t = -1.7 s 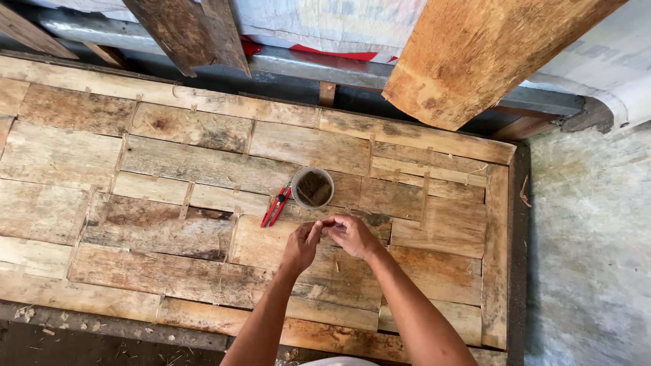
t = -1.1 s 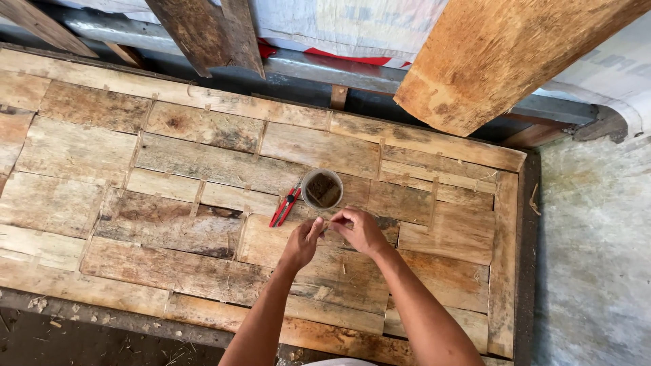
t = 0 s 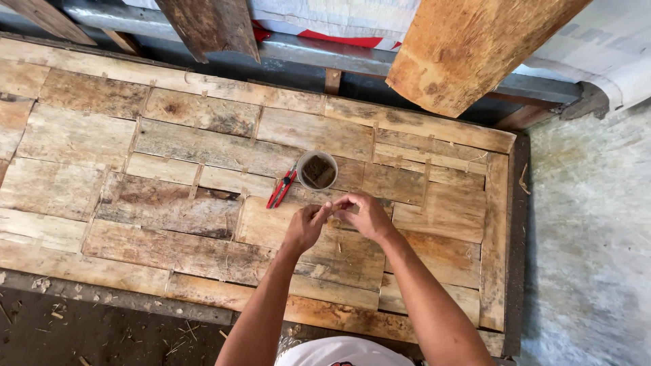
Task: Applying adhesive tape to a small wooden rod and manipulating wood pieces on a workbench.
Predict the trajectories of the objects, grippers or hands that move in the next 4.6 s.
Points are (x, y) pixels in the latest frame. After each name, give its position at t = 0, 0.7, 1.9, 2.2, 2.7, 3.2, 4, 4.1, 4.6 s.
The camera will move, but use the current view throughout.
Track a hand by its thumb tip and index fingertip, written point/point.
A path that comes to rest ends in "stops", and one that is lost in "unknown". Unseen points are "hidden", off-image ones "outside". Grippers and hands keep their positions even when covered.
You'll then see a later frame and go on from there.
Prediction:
roll of brown tape: hidden hidden hidden hidden (315, 225) (297, 228) (291, 230) stops
strip of brown tape: hidden hidden hidden hidden hidden (326, 211) (325, 171) (325, 170) (320, 166)
left hand: (329, 204)/(324, 216) (331, 221)/(326, 231) (323, 233)/(318, 234) (323, 238)/(317, 232) (322, 233)/(315, 230) (313, 222)/(296, 220) (316, 183)/(320, 194) stops
right hand: (333, 213)/(335, 206) (327, 236)/(327, 226) (322, 238)/(326, 239) (328, 235)/(331, 237) (332, 223)/(330, 228) (329, 221)/(328, 215) (330, 155)/(341, 149) (334, 150)/(346, 143) (313, 173)/(338, 170)

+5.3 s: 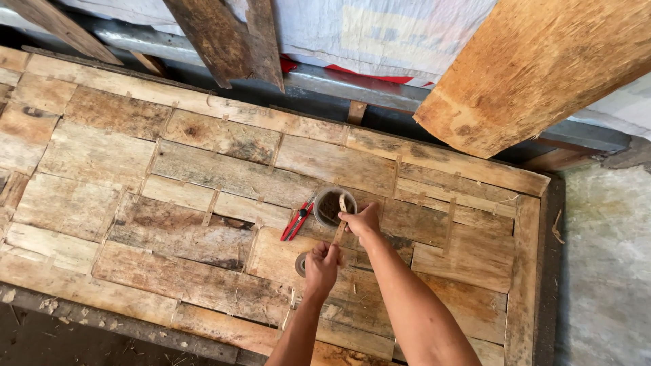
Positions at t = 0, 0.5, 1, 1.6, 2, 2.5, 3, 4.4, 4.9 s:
strip of brown tape: (340, 230) (341, 253) (354, 283) (402, 309) (419, 313) (424, 303) (420, 281) (439, 290) (438, 293)
left hand: (335, 242)/(339, 257) (331, 278)/(335, 293) (344, 301)/(346, 317) (388, 330)/(383, 339) (407, 340)/(398, 347) (414, 330)/(413, 339) (418, 311)/(420, 320) (441, 335)/(439, 345) (432, 328)/(432, 338)
right hand: (342, 213)/(362, 208) (355, 201)/(367, 212) (367, 253)/(363, 250) (423, 285)/(423, 278) (437, 285)/(434, 281) (438, 268)/(437, 269) (424, 243)/(427, 244) (442, 241)/(443, 243) (443, 242)/(446, 243)

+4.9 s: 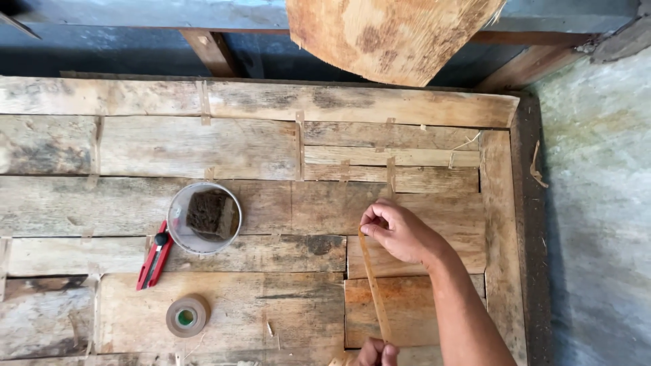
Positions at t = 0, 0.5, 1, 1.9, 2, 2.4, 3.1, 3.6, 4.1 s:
strip of brown tape: (374, 289) (353, 285) (350, 283) (350, 292) (352, 300) stops
left hand: (376, 331)/(378, 343) (352, 332)/(362, 349) (349, 328)/(357, 344) (340, 329)/(323, 307) (331, 302)/(320, 278) (322, 272)/(333, 235) (332, 273)/(337, 236) stops
right hand: (363, 228)/(368, 228) (352, 231)/(356, 232) (352, 228)/(357, 228) (351, 227)/(358, 227) (350, 227)/(358, 227) (348, 226)/(359, 224) (352, 220)/(367, 219) (345, 231)/(368, 229) (345, 235)/(368, 229)

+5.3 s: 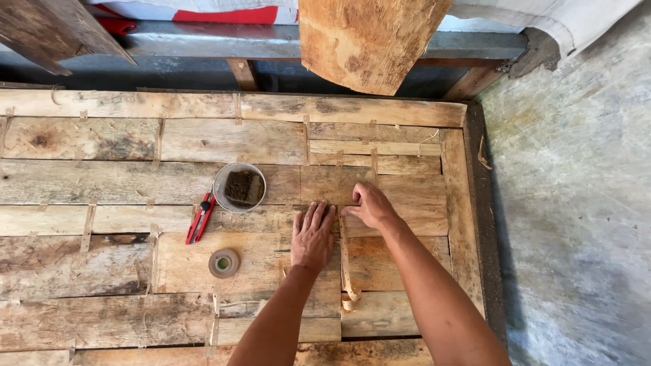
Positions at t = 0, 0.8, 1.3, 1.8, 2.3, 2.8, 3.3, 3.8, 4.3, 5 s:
left hand: (330, 234)/(331, 205) (330, 235)/(332, 207) (331, 233)/(332, 205) (330, 235)/(332, 206) (330, 233)/(340, 217) (334, 242)/(346, 224) (333, 241)/(346, 224) (334, 237)/(346, 225) (335, 237)/(346, 226) (344, 233)/(344, 223)
right hand: (345, 211)/(357, 201) (341, 215)/(358, 199) (341, 214)/(357, 189) (348, 227)/(358, 225) (348, 229)/(356, 226) (349, 228)/(357, 227) (354, 232)/(357, 228) (345, 244)/(356, 231) stops

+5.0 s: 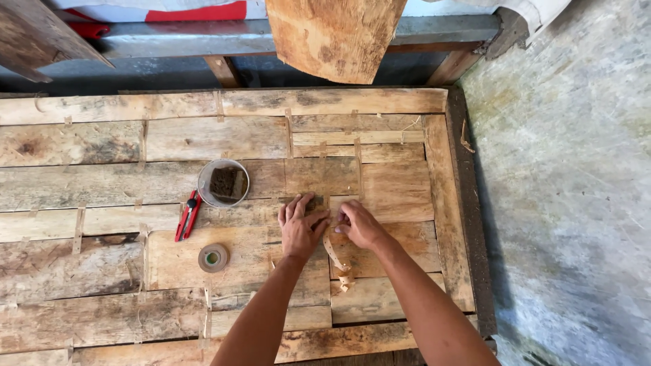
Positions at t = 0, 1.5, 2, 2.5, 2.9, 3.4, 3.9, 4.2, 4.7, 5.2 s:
strip of brown tape: (331, 248) (327, 240) (328, 236) (325, 236) (327, 239) (328, 241) (330, 243) (326, 243) (333, 243) (337, 245)
left hand: (328, 221)/(328, 211) (321, 221)/(329, 211) (326, 227)/(324, 221) (325, 225)/(322, 221) (328, 227)/(323, 222) (322, 234)/(322, 224) (311, 234)/(326, 217) (320, 234)/(330, 215) (319, 237)/(319, 206) (320, 236)/(319, 208)
right hand: (335, 229)/(341, 220) (330, 229)/(339, 223) (337, 228)/(338, 222) (332, 233)/(333, 223) (330, 226)/(336, 221) (337, 228)/(339, 216) (340, 218)/(340, 216) (336, 217)/(340, 215) (324, 219)/(341, 216) (323, 224)/(339, 219)

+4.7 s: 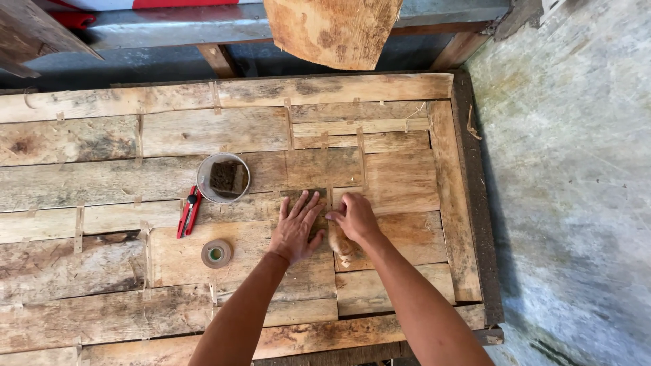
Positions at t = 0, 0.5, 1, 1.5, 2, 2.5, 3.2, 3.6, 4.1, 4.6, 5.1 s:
left hand: (322, 233)/(321, 202) (322, 232)/(321, 204) (322, 232)/(319, 203) (321, 233)/(320, 204) (321, 232)/(319, 204) (323, 239)/(320, 241) (335, 255)/(339, 266) (337, 256)/(341, 269) (341, 255)/(343, 267) (342, 260)/(339, 271) (365, 254)/(358, 261)
right hand: (326, 214)/(343, 211) (325, 219)/(342, 214) (328, 224)/(343, 213) (330, 221)/(342, 215) (327, 232)/(342, 215) (326, 230)/(342, 214) (328, 237)/(343, 215) (327, 235)/(342, 214) (328, 226)/(341, 217) (324, 234)/(339, 217) (323, 233)/(341, 206)

